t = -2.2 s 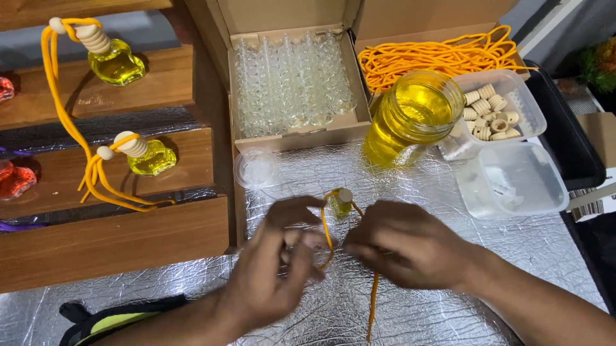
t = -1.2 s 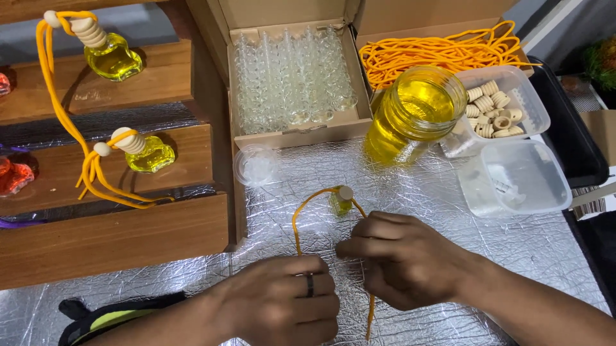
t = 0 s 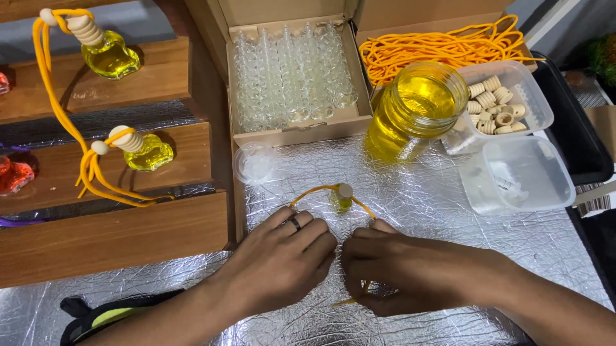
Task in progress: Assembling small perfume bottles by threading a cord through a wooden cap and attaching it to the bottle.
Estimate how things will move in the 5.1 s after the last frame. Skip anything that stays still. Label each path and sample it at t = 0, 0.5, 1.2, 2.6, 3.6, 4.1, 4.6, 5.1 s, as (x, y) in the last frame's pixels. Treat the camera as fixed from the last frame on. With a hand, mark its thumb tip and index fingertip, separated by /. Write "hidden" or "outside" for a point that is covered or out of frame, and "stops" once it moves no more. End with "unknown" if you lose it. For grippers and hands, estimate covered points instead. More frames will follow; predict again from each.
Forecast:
left hand: (334, 248)/(319, 254) (310, 218)/(328, 196) (331, 237)/(333, 234) (338, 245)/(337, 251) (344, 255)/(348, 248) (338, 249)/(342, 248) (342, 252)/(346, 243) (342, 257)/(349, 243)
right hand: (357, 298)/(365, 301) (349, 249)/(356, 248) (343, 247)/(348, 244) (345, 247)/(346, 245) (353, 239)/(359, 244) (352, 248)/(337, 229) (353, 244)/(349, 236) (350, 249)/(348, 237)

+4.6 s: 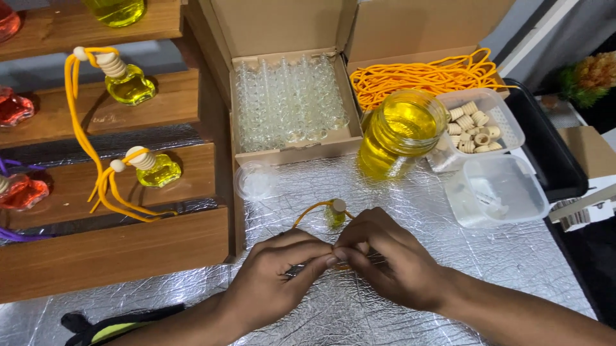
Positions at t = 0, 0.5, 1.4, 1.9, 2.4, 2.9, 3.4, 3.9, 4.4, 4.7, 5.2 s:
orange cord: (309, 209) (308, 211) (359, 249) (353, 246) stops
right hand: (344, 254)/(341, 247) (342, 258)/(340, 247) (456, 132)/(469, 154) (500, 129)/(489, 144) (495, 123)/(492, 142) (456, 129)/(480, 148) (465, 144)/(467, 158) (467, 147)/(466, 154) (474, 146)/(466, 154) (463, 142)/(479, 147) (472, 144)/(478, 144)

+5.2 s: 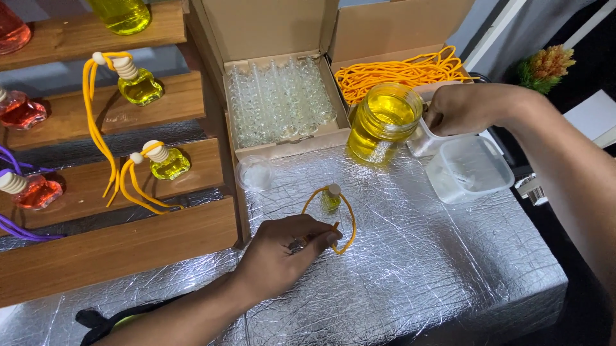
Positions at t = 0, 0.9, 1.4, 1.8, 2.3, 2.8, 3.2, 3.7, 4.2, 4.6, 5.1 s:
right hand: (448, 128)/(453, 127) (426, 125)/(422, 137) (413, 132)/(412, 147) (418, 147)/(441, 153) (411, 148)/(450, 151) (418, 149)/(444, 145) (412, 148)/(459, 149) (419, 154)/(446, 159) (415, 152)/(421, 156) (414, 148)/(421, 156) (441, 149)/(434, 146)

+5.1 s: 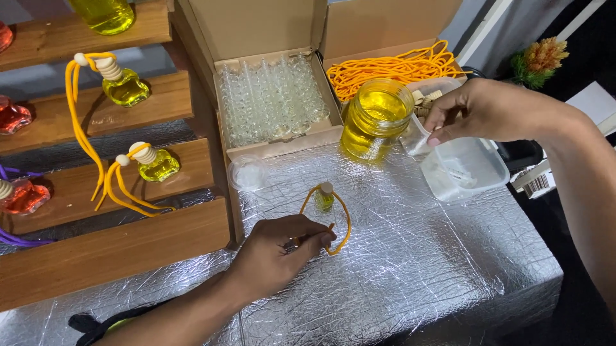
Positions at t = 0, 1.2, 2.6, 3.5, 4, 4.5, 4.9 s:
orange cord: (348, 221) (348, 216) (330, 241) (332, 245) (344, 215) (397, 173) (384, 206)
small round wooden bead: (430, 136) (395, 129) (334, 221) (331, 229) (339, 220) (331, 204) (329, 201)
left hand: (327, 239)/(332, 237) (325, 231)/(330, 229) (329, 231)/(333, 243) (328, 236)/(334, 229) (334, 225)/(341, 221) (329, 210)/(335, 199) (328, 208)/(336, 195)
right hand: (433, 144)/(426, 141) (400, 141)/(395, 130) (340, 227)/(330, 213) (341, 230)/(334, 227) (358, 212)/(354, 210) (462, 145)/(464, 142) (438, 178)/(432, 180)

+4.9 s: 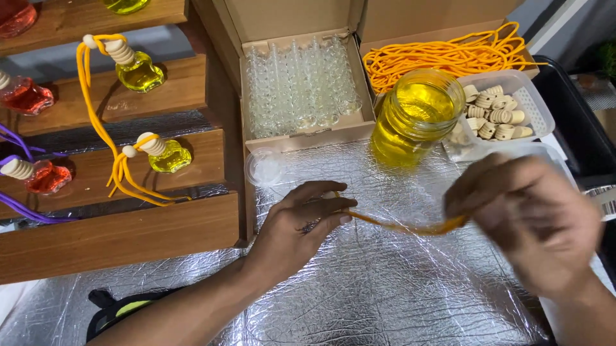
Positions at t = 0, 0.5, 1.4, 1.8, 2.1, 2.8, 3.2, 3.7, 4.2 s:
small yellow perfume bottle with wooden cap: (341, 205) (336, 209) (333, 222) (344, 237) (339, 235) (337, 225) (321, 209) (331, 219) (333, 226)
orange cord: (409, 228) (363, 239) (354, 222) (385, 220) (402, 223) (388, 230) (375, 228) (351, 227) (350, 226)
small round wooden bead: (346, 211) (344, 222) (360, 219) (370, 218) (372, 221) (363, 226) (359, 225) (353, 229) (356, 224)
left hand: (345, 219)/(355, 204) (340, 228)/(336, 200) (328, 229)/(343, 215) (333, 241)/(361, 231) (336, 242)/(351, 233) (334, 234)/(342, 216) (318, 221)/(325, 204) (326, 230)/(334, 213) (328, 232)/(337, 220)
right hand: (481, 207)/(474, 208) (371, 257)/(380, 254) (383, 222)/(371, 221) (386, 222)/(383, 217) (382, 224)/(378, 226) (373, 237)/(370, 222) (367, 235)/(364, 224) (358, 236)/(355, 243) (361, 227)/(361, 232)

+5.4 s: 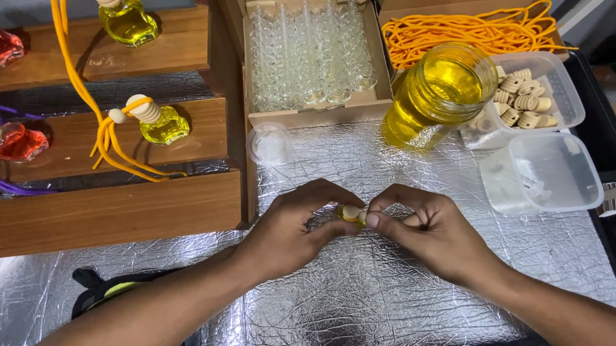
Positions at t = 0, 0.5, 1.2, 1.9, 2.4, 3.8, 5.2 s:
small yellow perfume bottle with wooden cap: (351, 215) (356, 221) (359, 209) (380, 185) (360, 207) (358, 207) (358, 171)
orange cord: hidden (374, 251) (344, 252) (342, 179) (318, 203) (313, 203) (306, 173)
small round wooden bead: (364, 216) (349, 224) (343, 206) (366, 174) (348, 199) (347, 196) (349, 169)
left hand: (357, 231)/(359, 209) (345, 215)/(361, 209) (346, 210)/(348, 202) (323, 185)/(321, 183) (339, 204)/(340, 195) (343, 203)/(342, 197) (334, 224)/(334, 216)
right hand: (369, 222)/(375, 233) (377, 217)/(373, 194) (371, 221)/(362, 201) (391, 196)/(386, 175) (370, 217)/(360, 195) (367, 217)/(362, 197) (378, 186)/(363, 163)

